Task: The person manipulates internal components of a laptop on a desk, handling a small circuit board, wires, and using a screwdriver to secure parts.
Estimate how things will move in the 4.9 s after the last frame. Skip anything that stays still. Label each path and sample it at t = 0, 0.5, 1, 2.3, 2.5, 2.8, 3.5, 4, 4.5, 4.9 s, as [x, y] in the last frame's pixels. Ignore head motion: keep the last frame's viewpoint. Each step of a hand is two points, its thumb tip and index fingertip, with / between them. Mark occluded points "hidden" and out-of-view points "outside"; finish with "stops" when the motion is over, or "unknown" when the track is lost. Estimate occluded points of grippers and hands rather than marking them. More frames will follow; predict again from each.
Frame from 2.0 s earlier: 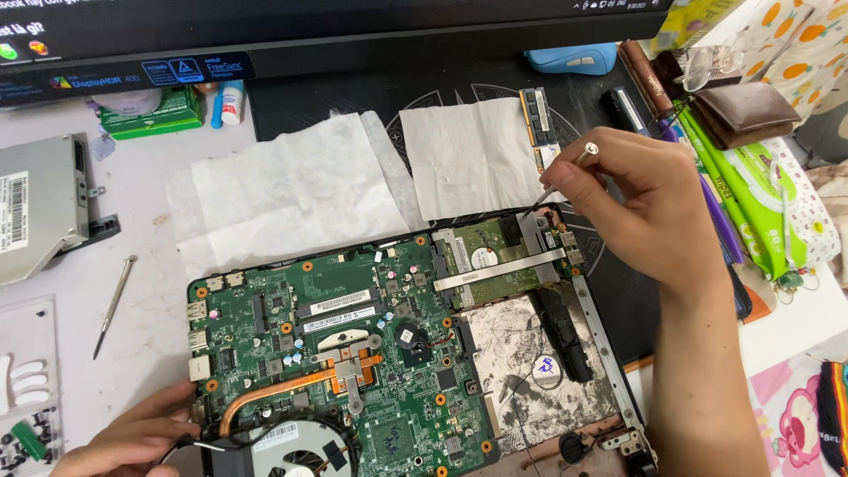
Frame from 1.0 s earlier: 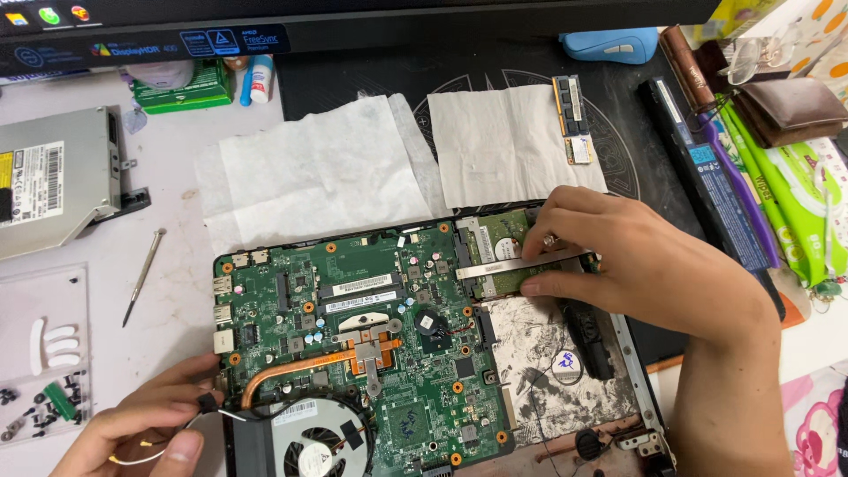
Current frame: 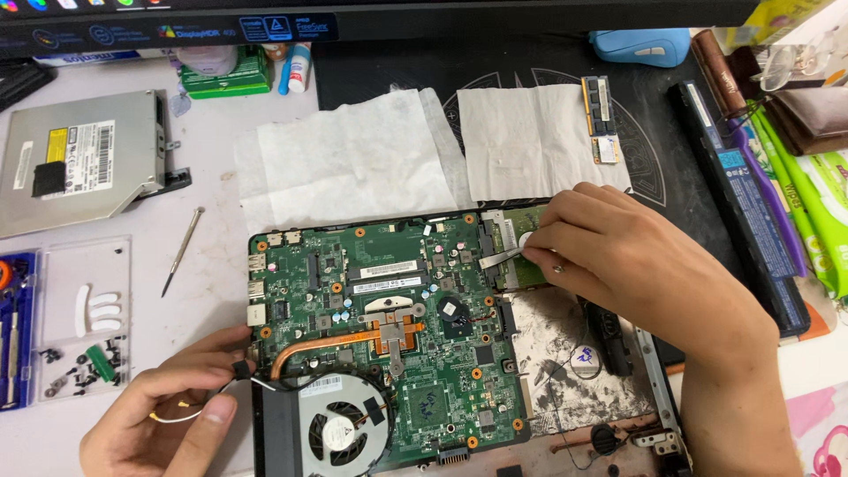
black-tipped precision screwdriver: [637, 219] [677, 209] [733, 260] [716, 256] [717, 257] [721, 259] [692, 251] [700, 246] [686, 239] [687, 239]
white flat ribbon cable: [517, 250] [548, 256] [548, 256] [591, 250] [589, 249] [586, 249] [589, 249] [592, 248] [585, 248] [579, 248]
white antenna wires with black tape: [205, 409] [208, 380] [243, 305] stops
left hand: [233, 396]/[227, 381] [225, 404]/[197, 355] unknown
right hand: [535, 263]/[535, 257] [680, 206]/[647, 221] [747, 249]/[706, 262] [726, 249]/[682, 250] [730, 250]/[682, 251] [733, 252]/[684, 250] [705, 240]/[664, 248] [716, 234]/[672, 240] [695, 223]/[657, 238] [697, 222]/[658, 237]

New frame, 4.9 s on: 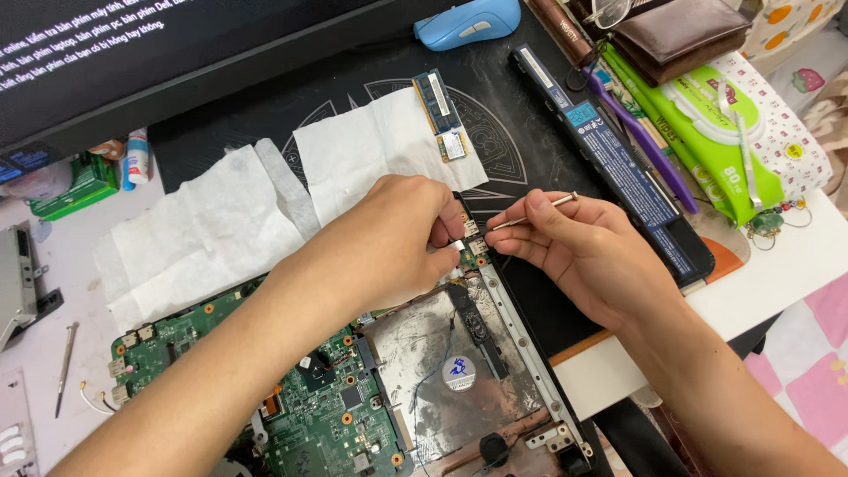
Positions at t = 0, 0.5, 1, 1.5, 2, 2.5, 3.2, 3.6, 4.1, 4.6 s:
black-tipped precision screwdriver: [527, 216] [527, 218] [532, 216] [518, 217] [464, 163] [182, 321] [198, 309] [201, 318] [203, 316] [197, 295]
white flat ribbon cable: [454, 246] [450, 240] [444, 232] [247, 278] [383, 283] stops
left hand: [450, 251]/[456, 244] [453, 255]/[443, 247] [440, 241]/[413, 262] [180, 309]/[192, 287] [173, 363]/[191, 317] [264, 417]/[238, 343] [268, 414]/[241, 312] [276, 412]/[258, 323] [274, 413]/[261, 336] [274, 416]/[246, 308]
right hand: [530, 197]/[502, 221] [533, 200]/[507, 221] [543, 196]/[515, 216] [522, 201]/[491, 219] [464, 125]/[452, 140] [177, 345]/[233, 347] [184, 323]/[251, 331] [184, 333]/[257, 332] [188, 330]/[259, 331] [181, 311]/[249, 322]

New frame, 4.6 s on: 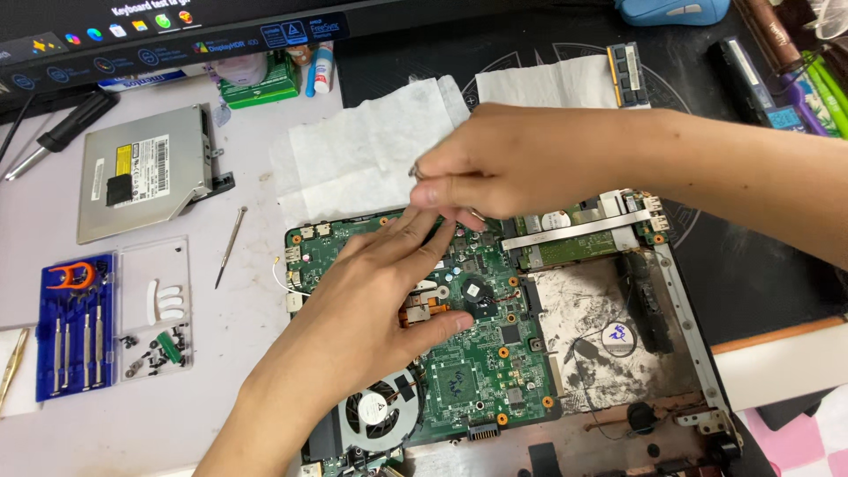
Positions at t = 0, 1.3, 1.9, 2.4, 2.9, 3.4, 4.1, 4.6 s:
black-tipped precision screwdriver: [443, 191] [431, 183] [488, 143] [502, 147] [518, 150] stops
silver precision screwdriver: [232, 245] [232, 245] [231, 249] [256, 203] [502, 160] [500, 196] [495, 199] [494, 200]
left hand: [470, 323]/[458, 219] [469, 317]/[412, 198] [178, 314]/[183, 310] [220, 243]/[216, 243] [482, 252]/[466, 221] [488, 262]/[475, 216] [483, 256]/[461, 212] [485, 257]/[475, 210]
right hand: [419, 203]/[473, 230] [432, 195]/[487, 218] [501, 154]/[483, 135] [458, 187]/[448, 171] [476, 155]/[475, 174] [478, 192]/[490, 206] [468, 195]/[482, 196] [461, 193]/[484, 203]

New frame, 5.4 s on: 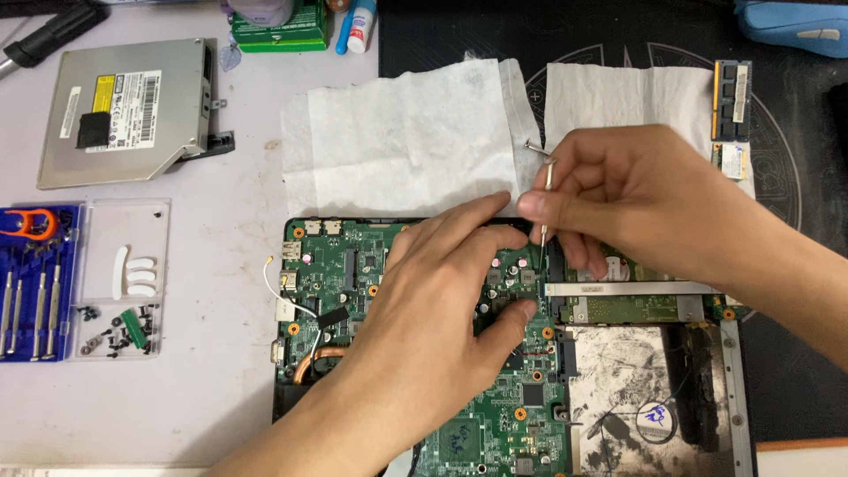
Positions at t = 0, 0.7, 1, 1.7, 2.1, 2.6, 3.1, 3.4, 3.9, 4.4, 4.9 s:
silver precision screwdriver: [546, 209] [609, 401] [620, 404] [624, 420] [627, 428] hidden hidden hidden hidden hidden [728, 352]
left hand: [528, 306]/[528, 240] [523, 298]/[552, 281] [530, 298]/[551, 282] [530, 284]/[546, 281] [529, 284]/[546, 284] [527, 284]/[543, 282] [530, 285]/[542, 282] [527, 284]/[542, 284] [524, 281]/[539, 283] [525, 280]/[540, 283] [540, 301]/[545, 286]
right hand: [522, 208]/[541, 224] [584, 388]/[604, 400] [590, 397]/[629, 420] [594, 408]/[613, 409] [587, 398]/[628, 418] [578, 405]/[616, 422] [578, 404]/[595, 410] [579, 402]/[592, 409] [581, 413]/[594, 417] [583, 416]/[587, 404] [661, 351]/[679, 341]

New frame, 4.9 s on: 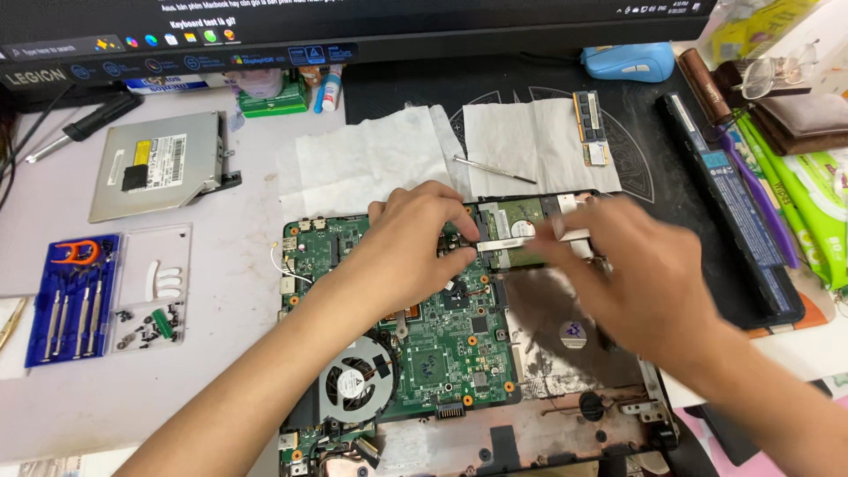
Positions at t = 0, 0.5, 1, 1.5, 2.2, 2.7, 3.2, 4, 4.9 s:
silver precision screwdriver: [563, 236] [593, 201] [622, 166] [652, 131] hidden hidden [620, 187] [570, 164] [559, 211]
white flat ribbon cable: [530, 241] [482, 246] [486, 240] [590, 148] outside outside hidden hidden hidden
left hand: [473, 257]/[475, 247] [469, 255]/[464, 240] [464, 259]/[470, 227] [470, 258]/[475, 236] [477, 257]/[474, 249] [482, 257]/[481, 249] [478, 254]/[478, 226] [89, 329]/[163, 352] [136, 310]/[182, 331]
right hand: [529, 245]/[538, 237] [494, 256]/[490, 247] [495, 254]/[493, 242] [603, 153]/[593, 156] outside outside [616, 202]/[596, 214] [572, 172]/[546, 166] [535, 266]/[516, 196]

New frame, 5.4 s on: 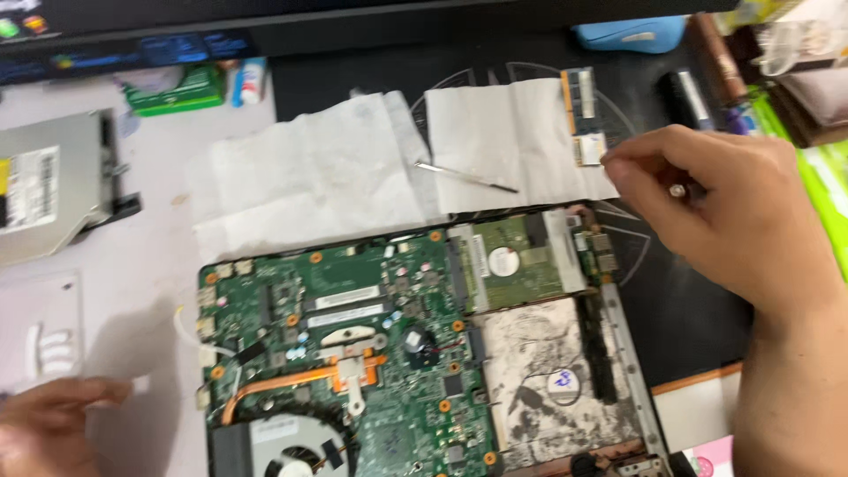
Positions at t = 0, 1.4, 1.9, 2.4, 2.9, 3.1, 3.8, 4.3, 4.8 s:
silver precision screwdriver: [677, 192] [641, 233] [680, 177] [544, 232] [489, 252] [475, 273] [504, 266] [496, 251] [482, 248]
left hand: [31, 415]/[76, 408] [101, 372]/[146, 318] [246, 387]/[219, 451] [434, 322]/[420, 262] [451, 322]/[444, 217] [446, 322]/[441, 214] [448, 321]/[448, 208] stops
right hand: [616, 176]/[615, 172] [597, 184]/[591, 186] [686, 151]/[624, 166] [530, 237]/[523, 235] [468, 271]/[467, 257] [459, 285]/[456, 279] [501, 279]/[487, 266] [487, 263]/[485, 262] [465, 270]/[458, 264]

